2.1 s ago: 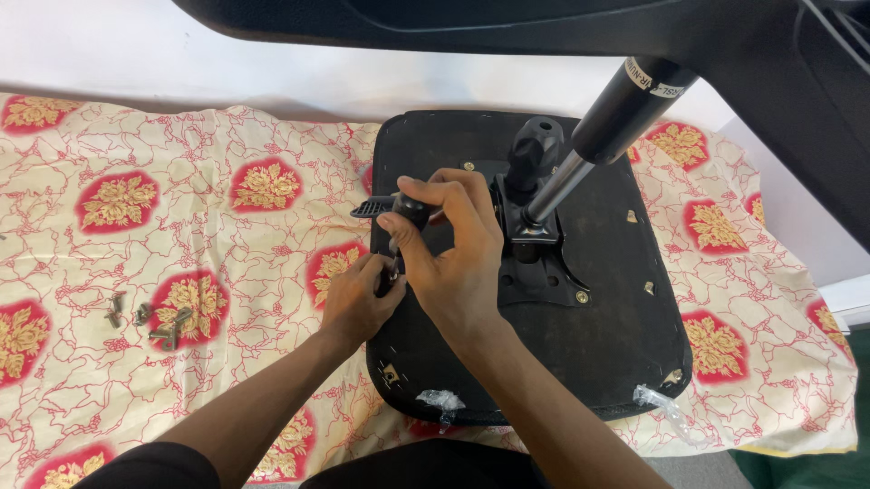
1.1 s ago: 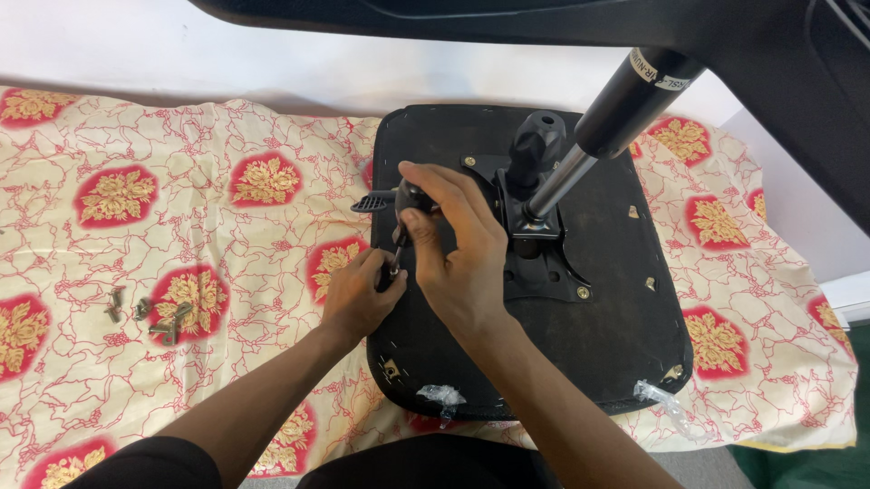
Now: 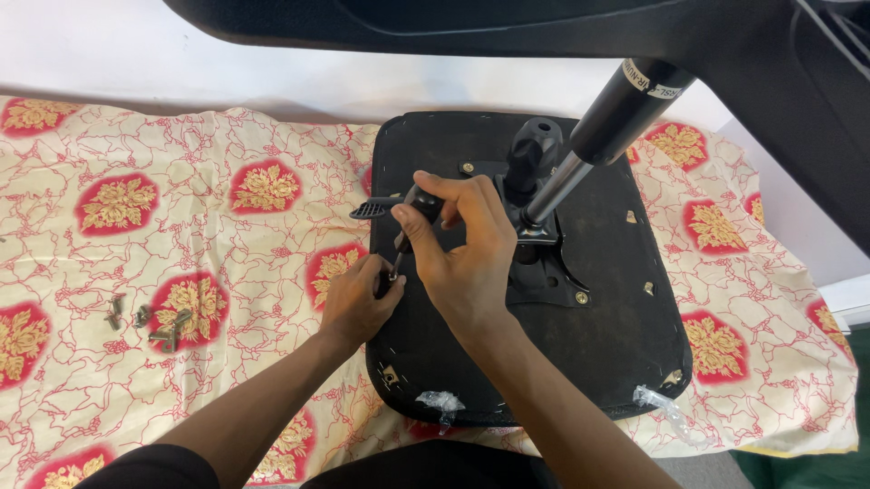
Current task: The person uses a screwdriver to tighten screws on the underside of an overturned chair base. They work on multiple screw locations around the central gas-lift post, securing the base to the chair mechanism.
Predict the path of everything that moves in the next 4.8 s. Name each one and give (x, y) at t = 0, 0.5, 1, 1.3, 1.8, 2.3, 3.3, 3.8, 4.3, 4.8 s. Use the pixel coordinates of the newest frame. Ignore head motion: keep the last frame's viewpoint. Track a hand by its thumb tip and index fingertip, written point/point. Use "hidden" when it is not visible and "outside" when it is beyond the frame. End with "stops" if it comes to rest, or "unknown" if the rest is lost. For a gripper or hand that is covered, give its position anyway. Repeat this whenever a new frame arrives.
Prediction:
right hand: (396, 206)/(420, 176) (387, 215)/(390, 177) (393, 217)/(404, 163) (374, 231)/(392, 188) (383, 223)/(389, 183) (401, 211)/(410, 178) (396, 208)/(411, 186) (400, 219)/(420, 183) (404, 213)/(408, 170) (392, 211)/(401, 178)

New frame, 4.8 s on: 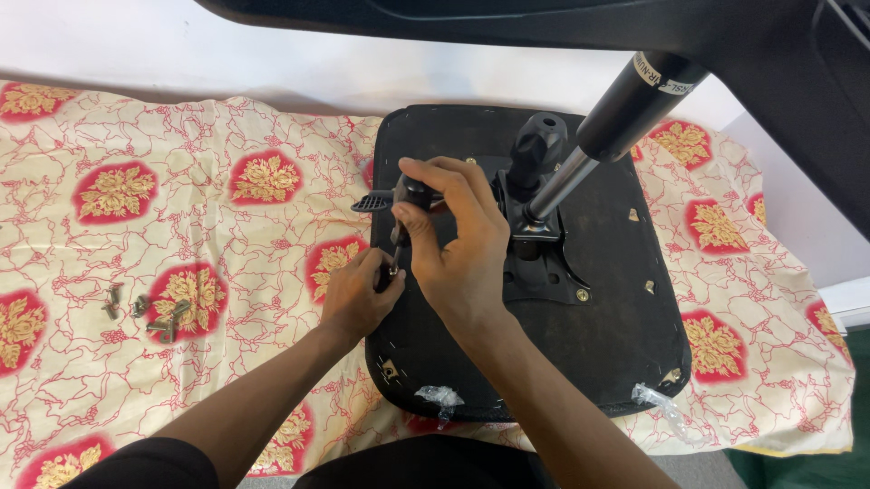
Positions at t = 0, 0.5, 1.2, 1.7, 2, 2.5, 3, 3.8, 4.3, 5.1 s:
right hand: (397, 205)/(407, 172) (385, 210)/(408, 182) (405, 209)/(411, 171) (398, 208)/(400, 164) (383, 217)/(398, 172) (385, 211)/(397, 168) (379, 208)/(391, 164) (371, 218)/(394, 175) (370, 222)/(384, 173) (382, 202)/(392, 167)

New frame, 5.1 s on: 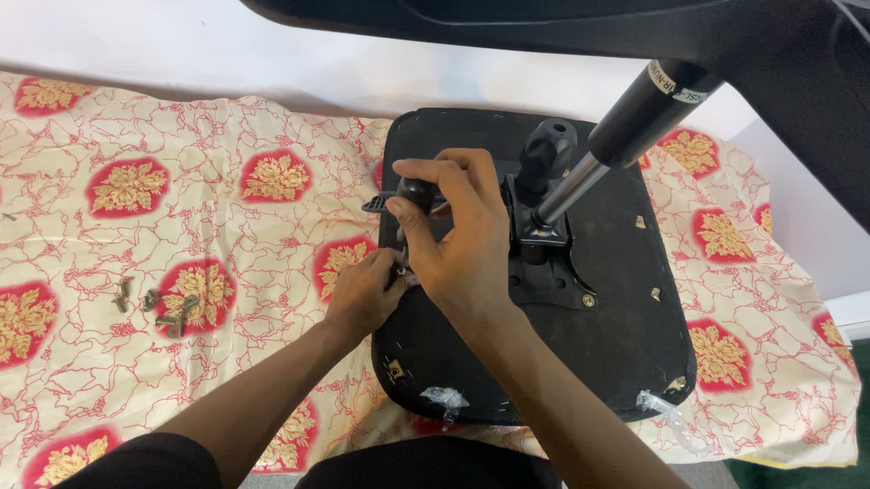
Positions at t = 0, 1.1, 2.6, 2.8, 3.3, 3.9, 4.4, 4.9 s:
right hand: (392, 202)/(402, 169) (385, 207)/(401, 166) (402, 200)/(413, 157) (406, 203)/(411, 163) (397, 199)/(413, 163) (395, 201)/(414, 165) (373, 211)/(400, 175) (399, 204)/(409, 159)

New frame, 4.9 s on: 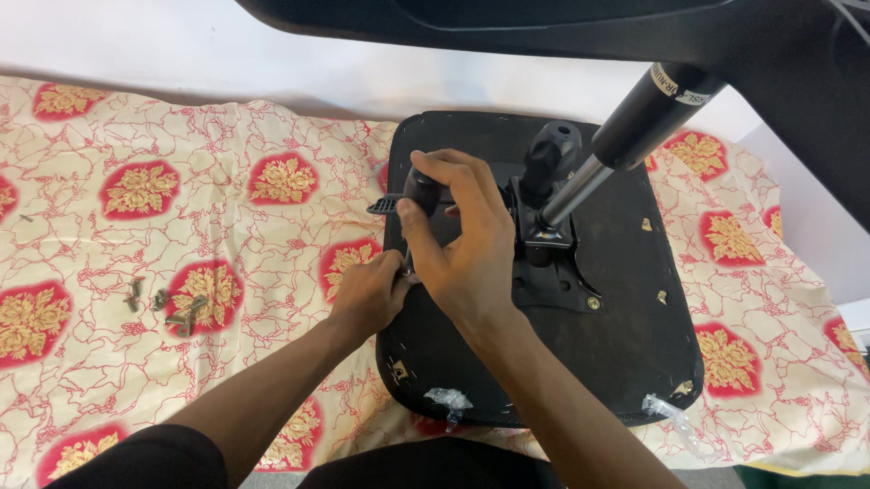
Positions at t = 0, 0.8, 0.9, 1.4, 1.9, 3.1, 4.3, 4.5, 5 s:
right hand: (407, 205)/(418, 161) (398, 195)/(424, 168) (407, 196)/(423, 160) (391, 205)/(420, 179) (409, 205)/(418, 164) (421, 194)/(422, 156) (400, 202)/(422, 178) (415, 211)/(425, 172) (393, 204)/(416, 177)

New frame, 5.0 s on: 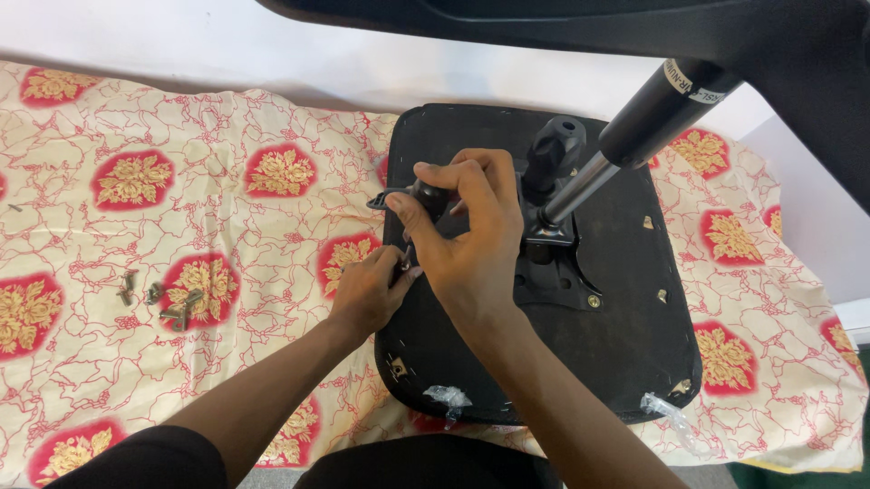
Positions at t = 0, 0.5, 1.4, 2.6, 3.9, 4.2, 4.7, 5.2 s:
black-handled screwdriver: (419, 221) (423, 212) (484, 240) (483, 253) (472, 161) (459, 150) (440, 141) (427, 142)
small metal screw: (405, 266) (405, 267) (395, 275) (343, 251) (354, 271) stops
left hand: (420, 274)/(399, 266) (419, 273)/(404, 266) (423, 275)/(398, 271) (358, 240)/(349, 241) (383, 187)/(403, 188) (395, 183)/(403, 174) (396, 187)/(410, 178) (400, 186)/(409, 180)
right hand: (396, 199)/(420, 172) (422, 194)/(435, 156) (542, 210)/(552, 198) (541, 240)/(533, 241) (505, 141)/(537, 110) (471, 126)/(500, 95) (441, 115)/(467, 80) (413, 124)/(438, 80)

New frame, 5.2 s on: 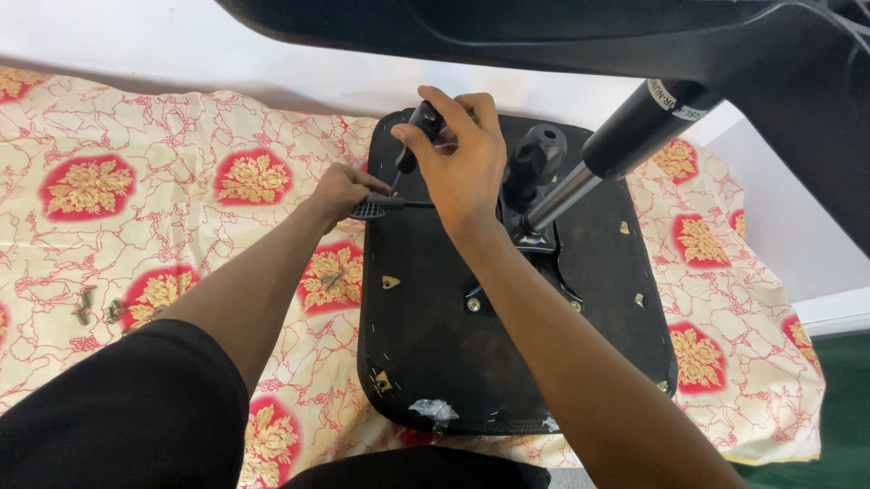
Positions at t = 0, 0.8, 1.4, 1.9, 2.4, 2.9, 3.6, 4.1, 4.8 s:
right hand: (396, 135)/(422, 93) (401, 131)/(420, 92) (414, 125)/(411, 76) (392, 127)/(401, 93) (423, 142)/(442, 89) (411, 130)/(435, 90) (409, 132)/(433, 104) (381, 133)/(408, 105) (384, 125)/(405, 107)

